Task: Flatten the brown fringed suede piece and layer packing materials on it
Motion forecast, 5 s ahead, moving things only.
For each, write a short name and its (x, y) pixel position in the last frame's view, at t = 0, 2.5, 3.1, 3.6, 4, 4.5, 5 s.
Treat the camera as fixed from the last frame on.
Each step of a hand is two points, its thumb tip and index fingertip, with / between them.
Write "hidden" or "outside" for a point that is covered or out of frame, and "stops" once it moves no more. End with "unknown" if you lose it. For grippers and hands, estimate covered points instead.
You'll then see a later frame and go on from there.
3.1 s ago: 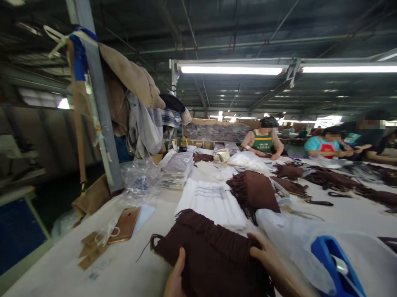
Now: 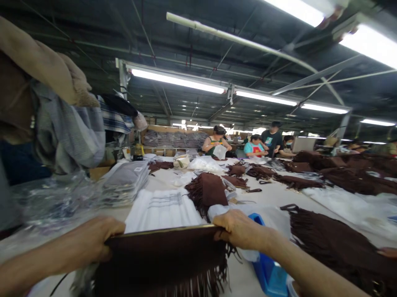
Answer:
brown fringed suede bag: (163, 260) outside outside outside outside outside outside
right hand: (217, 236)/(221, 235) outside (217, 264)/(217, 250) outside unknown

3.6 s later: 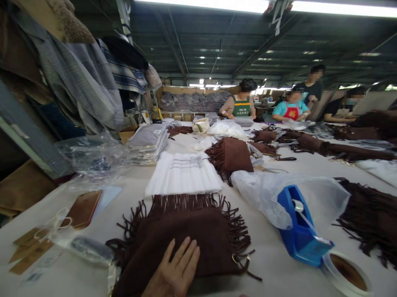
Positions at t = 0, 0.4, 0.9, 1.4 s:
brown fringed suede bag: (183, 243) (184, 245) (171, 247) (178, 248)
left hand: (183, 267)/(198, 251) (179, 273)/(193, 256) (189, 287)/(197, 270) (207, 279)/(208, 261)

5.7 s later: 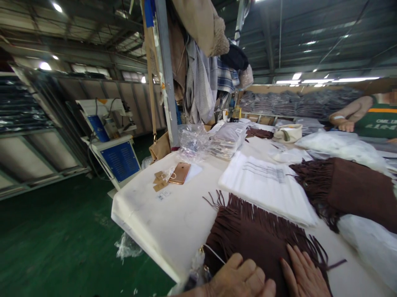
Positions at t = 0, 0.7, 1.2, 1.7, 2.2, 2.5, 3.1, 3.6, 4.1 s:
brown fringed suede bag: (261, 247) (257, 253) (261, 250) (261, 249) (261, 252) (260, 249) (261, 256) (263, 253) (268, 245)
left hand: (272, 295)/(271, 286) (183, 225)/(185, 202) (214, 249)/(226, 231) (242, 283)/(251, 270) (240, 260)/(236, 239) outside/(268, 279) (233, 224)/(244, 216) (221, 205)/(221, 204) (234, 198)/(230, 212)

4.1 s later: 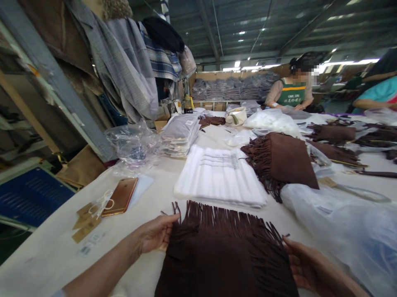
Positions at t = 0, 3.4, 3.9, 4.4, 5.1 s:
brown fringed suede bag: (226, 257) hidden hidden outside outside

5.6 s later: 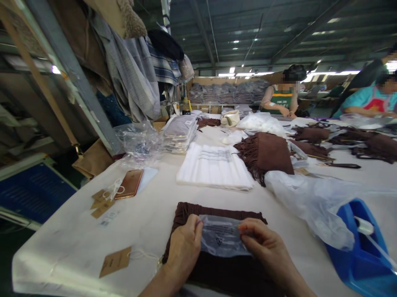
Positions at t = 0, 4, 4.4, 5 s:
brown fringed suede bag: (214, 252) (219, 227) (195, 188) (195, 188)
small clear plastic bag: (222, 236) (232, 229) (220, 210) (220, 210)
left hand: (198, 222)/(200, 226) (215, 234)/(229, 226) (210, 206)/(211, 189) (204, 183)/(203, 174)

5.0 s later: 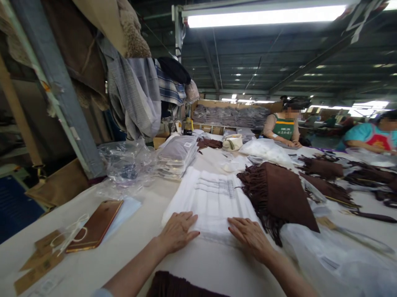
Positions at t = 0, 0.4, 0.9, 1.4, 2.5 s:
translucent white printed packing bag: (210, 202) (210, 203) (212, 208) (218, 203) (218, 239)
left hand: (197, 233)/(196, 217) (204, 224)/(198, 217) (176, 215)/(181, 218) (173, 197)/(174, 201) (168, 246)/(169, 245)
right hand: (230, 229)/(227, 221) (232, 216)/(229, 219) (259, 239)/(244, 228) (276, 223)/(266, 217) (279, 291)/outside

